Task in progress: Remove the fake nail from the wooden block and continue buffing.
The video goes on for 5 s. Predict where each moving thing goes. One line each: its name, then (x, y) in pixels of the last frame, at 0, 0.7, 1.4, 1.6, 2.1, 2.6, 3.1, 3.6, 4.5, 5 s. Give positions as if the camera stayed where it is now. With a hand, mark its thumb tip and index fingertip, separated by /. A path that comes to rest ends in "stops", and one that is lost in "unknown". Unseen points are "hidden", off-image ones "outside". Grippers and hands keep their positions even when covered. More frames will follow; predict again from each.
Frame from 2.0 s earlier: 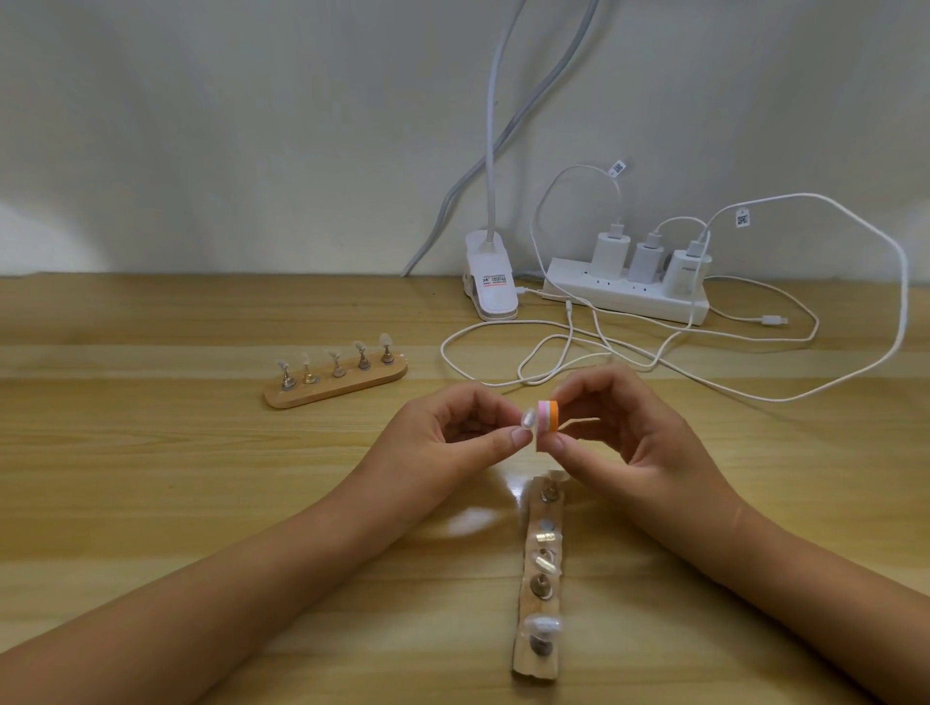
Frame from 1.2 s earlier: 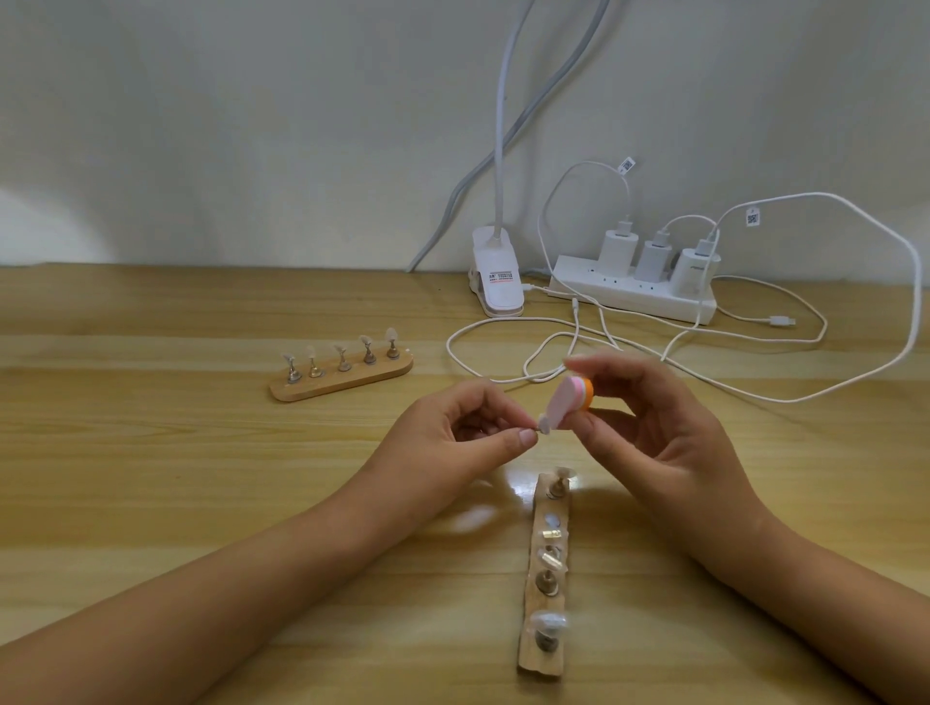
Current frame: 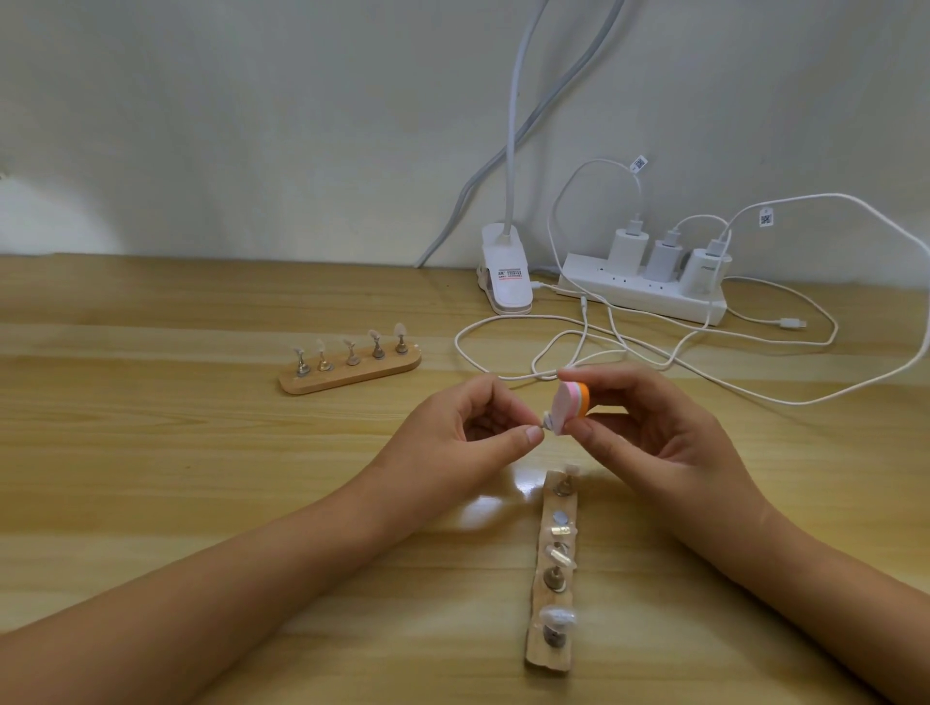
orange and pink nail buffer: (571, 403) (573, 398) (564, 410) (568, 405) (569, 405) (573, 400) (567, 407) (569, 404) (568, 407) (602, 388)
right hand: (573, 415)/(562, 374) (573, 422)/(567, 374) (567, 426)/(555, 377) (570, 420)/(558, 376) (567, 424)/(560, 379) (577, 426)/(568, 376) (571, 424)/(562, 379) (568, 425)/(558, 375) (561, 435)/(562, 386) (605, 374)/(571, 362)

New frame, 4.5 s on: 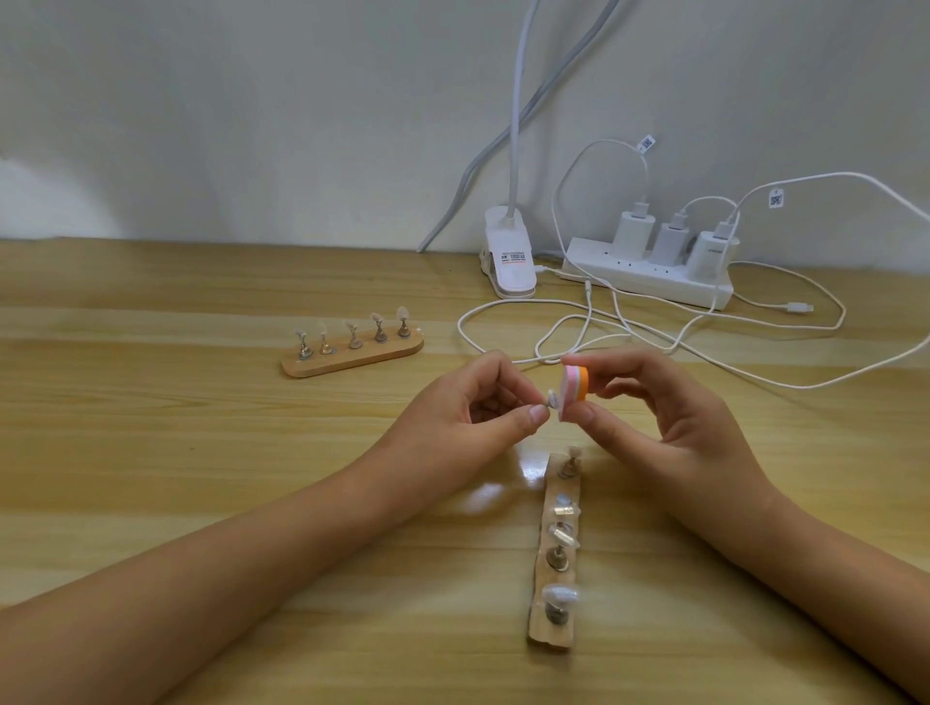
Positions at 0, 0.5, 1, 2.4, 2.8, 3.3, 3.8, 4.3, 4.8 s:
orange and pink nail buffer: (573, 388) (606, 370) (605, 375) (586, 378) (621, 342) (613, 344) (571, 378) (589, 379) (566, 386)
fake nail on metal peg: (552, 400) (560, 401) (562, 403) (548, 385) (552, 389) (548, 378) (551, 392) (548, 382) (550, 393)
left hand: (544, 416)/(540, 414) (552, 410)/(558, 409) (558, 423)/(560, 411) (550, 403)/(545, 400) (562, 403)/(550, 403) (546, 398)/(547, 389) (557, 402)/(556, 394) (548, 398)/(548, 397) (563, 405)/(553, 401)
right hand: (564, 417)/(566, 368) (609, 356)/(575, 344) (618, 346)/(601, 369) (593, 359)/(595, 366) (625, 337)/(618, 349) (616, 338)/(581, 344) (568, 405)/(553, 353) (578, 398)/(572, 352) (554, 401)/(547, 362)

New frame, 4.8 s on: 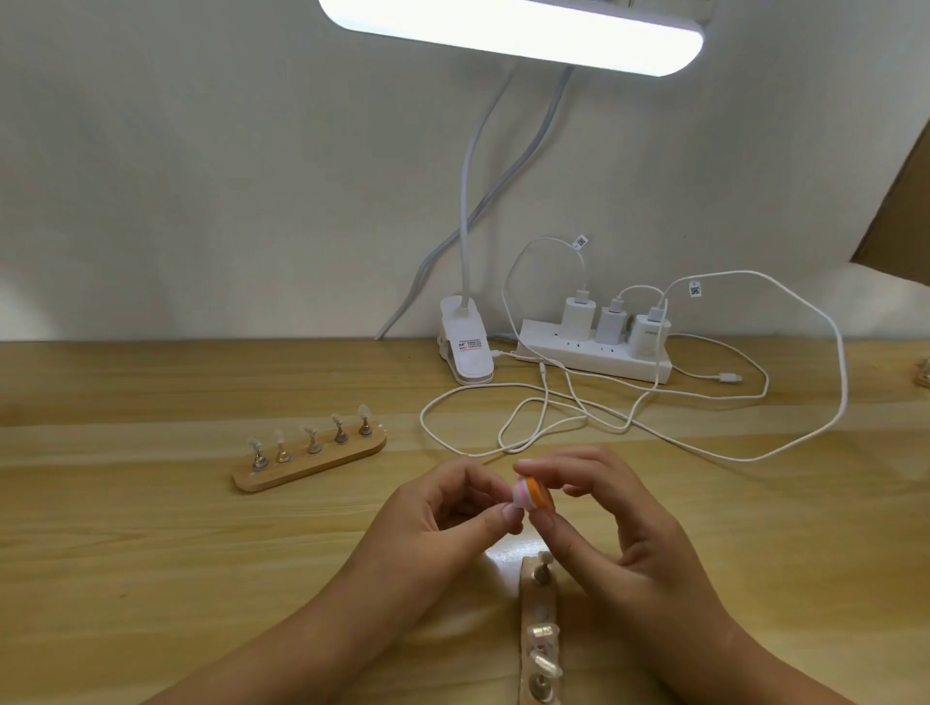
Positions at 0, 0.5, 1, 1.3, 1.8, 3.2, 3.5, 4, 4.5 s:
orange and pink nail buffer: (533, 494) (546, 481) (535, 496) (532, 498) (539, 489) (528, 502) (536, 487) (540, 490) (549, 479)
fake nail on metal peg: (517, 499) (523, 497) (510, 485) (509, 499) (512, 485) (506, 481) (519, 498) (516, 500) (526, 506)
left hand: (532, 512)/(521, 507) (520, 516)/(521, 510) (518, 503)/(516, 497) (520, 512)/(523, 502) (515, 504)/(518, 496) (509, 505)/(505, 499) (523, 513)/(520, 506) (519, 517)/(523, 505) (528, 518)/(526, 516)
right hand: (523, 510)/(513, 470) (533, 501)/(531, 459) (524, 512)/(521, 478) (520, 518)/(514, 473) (534, 500)/(525, 469) (513, 513)/(523, 482) (524, 507)/(525, 462) (532, 510)/(523, 466) (540, 499)/(538, 463)

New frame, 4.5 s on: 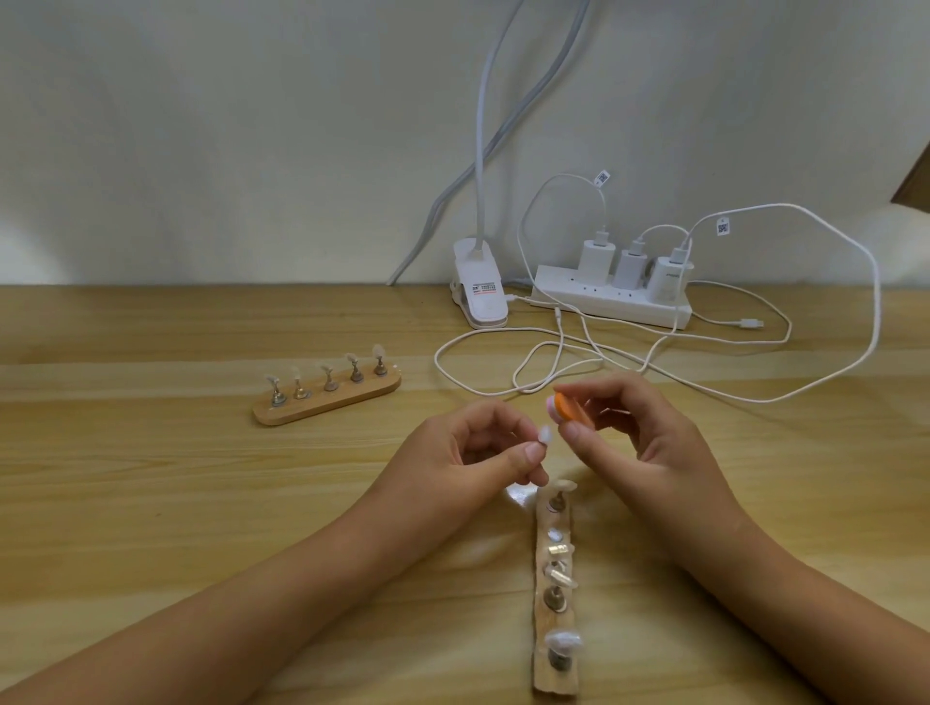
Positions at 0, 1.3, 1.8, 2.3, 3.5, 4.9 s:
orange and pink nail buffer: (567, 411) (559, 428) (563, 422) (558, 425) (555, 439) (548, 439)
left hand: (544, 448)/(544, 445) (534, 443)/(543, 450) (529, 443)/(542, 450) (534, 441)/(547, 447) (535, 431)/(544, 437) (540, 440)/(529, 449)
right hand: (557, 431)/(556, 395) (563, 441)/(540, 410) (564, 438)/(540, 403) (561, 441)/(537, 407) (557, 449)/(542, 424) (550, 453)/(535, 424)

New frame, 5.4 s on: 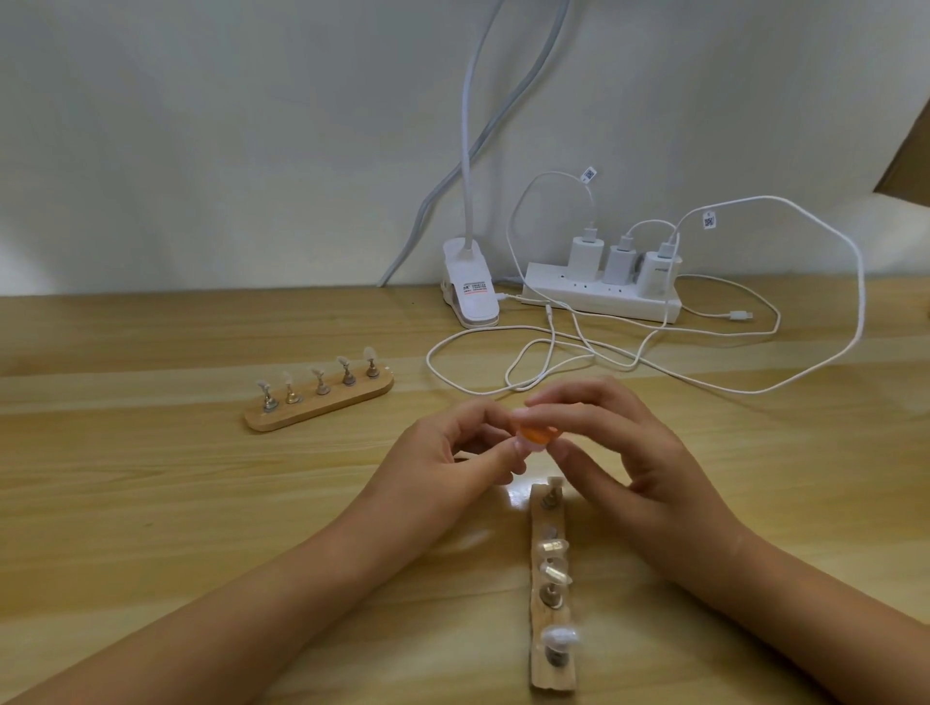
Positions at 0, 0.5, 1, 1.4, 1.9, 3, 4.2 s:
orange and pink nail buffer: (536, 435) (540, 432) (548, 424) (563, 400) (553, 413) (545, 430) (565, 412)
right hand: (547, 444)/(517, 411) (555, 438)/(518, 411) (570, 428)/(530, 407) (570, 413)/(550, 376) (556, 427)/(536, 395) (542, 448)/(535, 408) (546, 435)/(567, 395)

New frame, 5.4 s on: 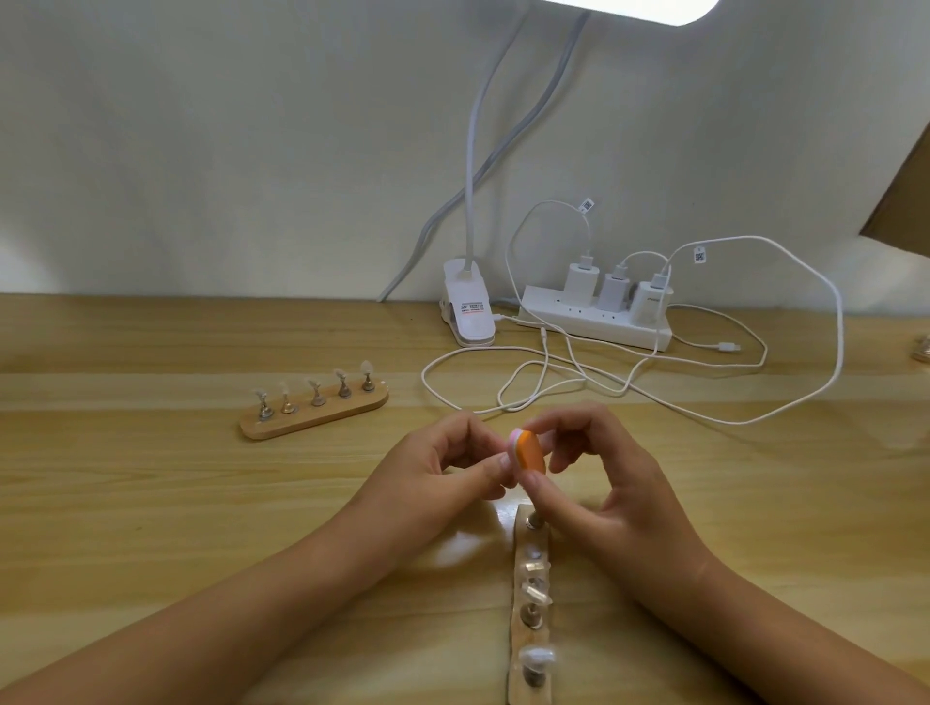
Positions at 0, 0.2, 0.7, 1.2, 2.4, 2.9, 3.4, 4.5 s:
orange and pink nail buffer: (526, 452) (528, 450) (540, 453) (540, 452) (549, 433) (531, 448) (561, 408) (579, 400)
fake nail on metal peg: (510, 452) (512, 449) (514, 457) hidden (519, 449) (511, 442) (523, 457) (539, 535)
left hand: (523, 463)/(518, 465) (524, 460)/(515, 464) (521, 468)/(525, 464) (520, 469)/(522, 472) (520, 462)/(521, 458) (528, 463)/(523, 460) (527, 469)/(529, 462) (524, 555)/(532, 543)
right hand: (516, 471)/(528, 433) (520, 470)/(526, 430) (534, 467)/(514, 429) (540, 463)/(517, 431) (544, 453)/(538, 418) (519, 465)/(529, 423) (545, 424)/(558, 398) (580, 413)/(577, 383)

